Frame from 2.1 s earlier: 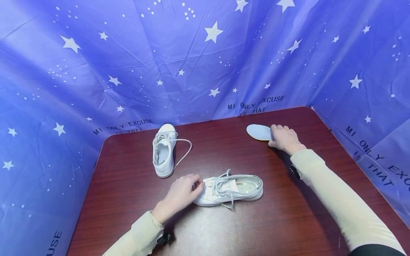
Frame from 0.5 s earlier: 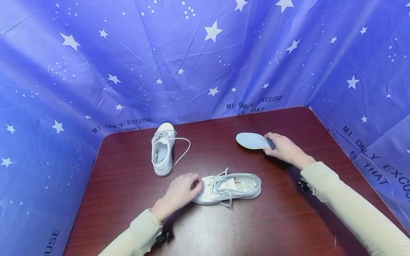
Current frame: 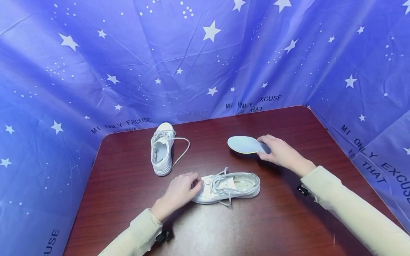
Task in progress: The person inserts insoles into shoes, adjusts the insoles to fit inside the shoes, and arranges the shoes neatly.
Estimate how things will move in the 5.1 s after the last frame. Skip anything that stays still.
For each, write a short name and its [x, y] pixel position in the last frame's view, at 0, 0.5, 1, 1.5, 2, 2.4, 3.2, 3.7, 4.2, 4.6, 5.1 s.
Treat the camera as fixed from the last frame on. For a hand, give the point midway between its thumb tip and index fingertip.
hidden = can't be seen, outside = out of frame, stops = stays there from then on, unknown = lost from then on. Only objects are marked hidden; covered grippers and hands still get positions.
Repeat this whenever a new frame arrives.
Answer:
light blue insole: [255, 146] [256, 153] [263, 156] [264, 156] [264, 158] [265, 158] [266, 166] [267, 172] [266, 173] [264, 174] [257, 178]
left hand: [205, 185] [207, 184] [222, 185] [238, 184] [236, 186] [232, 183] [225, 182] stops
right hand: [264, 148] [266, 154] [272, 158] [272, 158] [273, 159] [274, 160] [275, 167] [273, 171] [270, 175] [268, 176] [266, 179]

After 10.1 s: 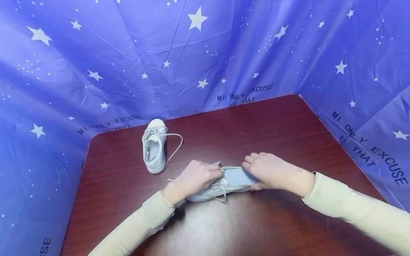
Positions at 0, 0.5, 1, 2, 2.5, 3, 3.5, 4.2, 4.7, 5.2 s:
right hand: [255, 180] [256, 175] [252, 176] [256, 176] [255, 175] [253, 174] [249, 175] [245, 177] stops

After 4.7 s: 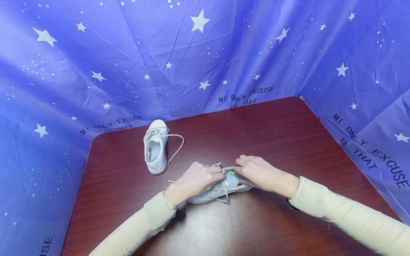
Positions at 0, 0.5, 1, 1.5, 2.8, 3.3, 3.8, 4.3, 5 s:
right hand: [246, 179] [246, 178] [248, 181] [249, 179] [253, 186] [253, 192] [252, 191] [245, 178] [234, 172]

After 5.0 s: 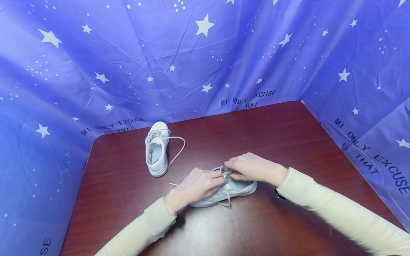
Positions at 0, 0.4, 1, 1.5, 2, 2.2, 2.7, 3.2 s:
light blue insole: [238, 185] [238, 185] [238, 185] [242, 188] [247, 171] [240, 155] [228, 136] [228, 138]
white lace-up sneaker: [223, 190] [224, 190] [223, 190] [222, 190] [226, 164] [225, 145] [225, 128] [226, 134]
left hand: [230, 184] [231, 185] [213, 189] [197, 183] [191, 180] [190, 180] [187, 178] [183, 176]
right hand: [236, 175] [236, 175] [234, 175] [238, 177] [246, 156] [244, 139] [240, 123] [242, 128]

